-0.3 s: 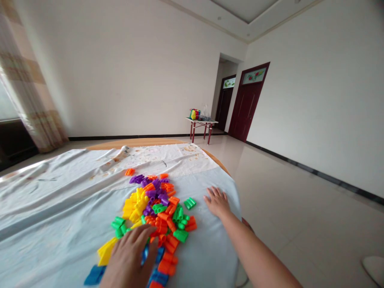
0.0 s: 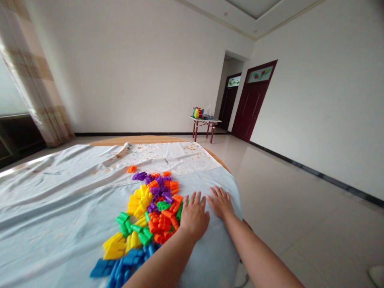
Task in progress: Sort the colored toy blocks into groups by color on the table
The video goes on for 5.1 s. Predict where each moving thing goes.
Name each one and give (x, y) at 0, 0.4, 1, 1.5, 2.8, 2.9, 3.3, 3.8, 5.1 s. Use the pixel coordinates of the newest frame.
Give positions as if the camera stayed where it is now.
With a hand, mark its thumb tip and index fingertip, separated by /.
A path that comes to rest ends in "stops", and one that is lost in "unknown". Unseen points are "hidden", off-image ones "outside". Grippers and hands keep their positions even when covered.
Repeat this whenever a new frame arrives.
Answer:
pile of colored toy blocks: (147, 220) (136, 219) (75, 233) (72, 235) (71, 226) (71, 226) (79, 221) (66, 235) (73, 240)
left hand: (208, 212)/(207, 198) (183, 208)/(185, 202) (147, 232)/(152, 218) (110, 266)/(125, 249) unknown

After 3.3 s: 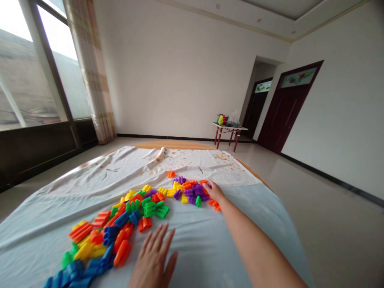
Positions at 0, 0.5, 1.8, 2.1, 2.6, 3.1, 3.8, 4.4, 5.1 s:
pile of colored toy blocks: (132, 216) (122, 227) (128, 233) (127, 235) (127, 238) (122, 243) (95, 261) (115, 247) (121, 243)
orange toy block: (171, 174) (171, 174) (171, 174) (167, 179) (159, 187) (139, 188) hidden hidden hidden
orange toy block: hidden hidden hidden hidden hidden hidden outside outside (111, 257)
left hand: (171, 256)/(175, 231) (190, 261)/(193, 237) (191, 250)/(193, 236) (190, 250)/(195, 237) (192, 253)/(197, 236) (191, 256)/(197, 235) (196, 261)/(196, 243) outside (119, 248)/(115, 234)
right hand: (203, 184)/(204, 182) (139, 202)/(146, 190) (150, 185)/(155, 187) (153, 175)/(155, 180) (154, 193)/(153, 189) (127, 194)/(132, 192) (138, 215)/(141, 206) (170, 245)/(172, 229) (170, 246)/(171, 230)

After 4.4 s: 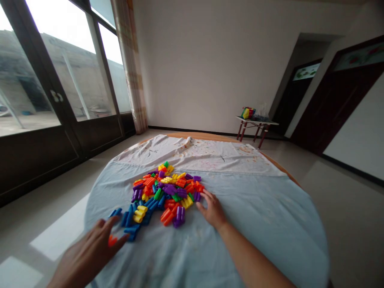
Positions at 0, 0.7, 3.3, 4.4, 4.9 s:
pile of colored toy blocks: (163, 194) (168, 192) (165, 191) (172, 186) (173, 184)
orange toy block: (112, 240) (165, 195) hidden hidden hidden
left hand: (126, 232)/(119, 219) (169, 192)/(163, 186) (170, 196)/(168, 182) (179, 188)/(177, 176) (180, 187)/(179, 177)
right hand: (199, 202)/(199, 194) (199, 203)/(199, 194) (203, 199)/(204, 188) (253, 172)/(257, 169) (271, 197)/(276, 191)

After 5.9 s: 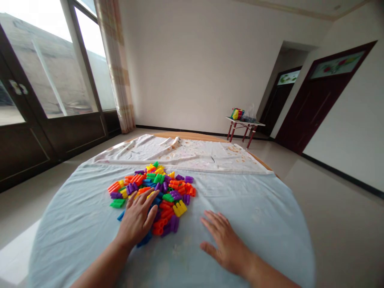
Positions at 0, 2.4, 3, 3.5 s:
blue toy block: hidden (108, 240) (127, 208) hidden
left hand: (156, 206)/(160, 191) (156, 175)/(154, 176) (131, 209)/(128, 204) (120, 208)/(124, 196)
right hand: (202, 244)/(199, 218) (192, 193)/(192, 188) (192, 193)/(193, 188) (179, 189)/(187, 179)

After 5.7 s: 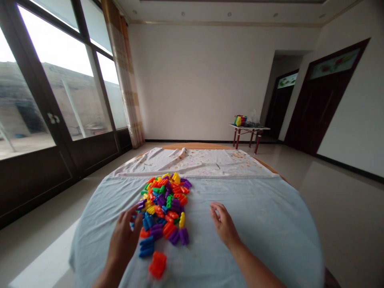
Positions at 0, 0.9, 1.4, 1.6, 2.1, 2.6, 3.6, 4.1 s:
left hand: (140, 217)/(138, 208) (187, 214)/(186, 208) (202, 233)/(200, 245) (210, 246)/(208, 257) (209, 239)/(208, 251) (218, 253)/(219, 264) unknown
right hand: (212, 209)/(209, 206) (215, 212)/(212, 211) (215, 212)/(211, 214) (215, 212)/(211, 213) (216, 211)/(211, 212) (213, 218)/(208, 219) (220, 222)/(216, 226) (222, 220)/(216, 227)

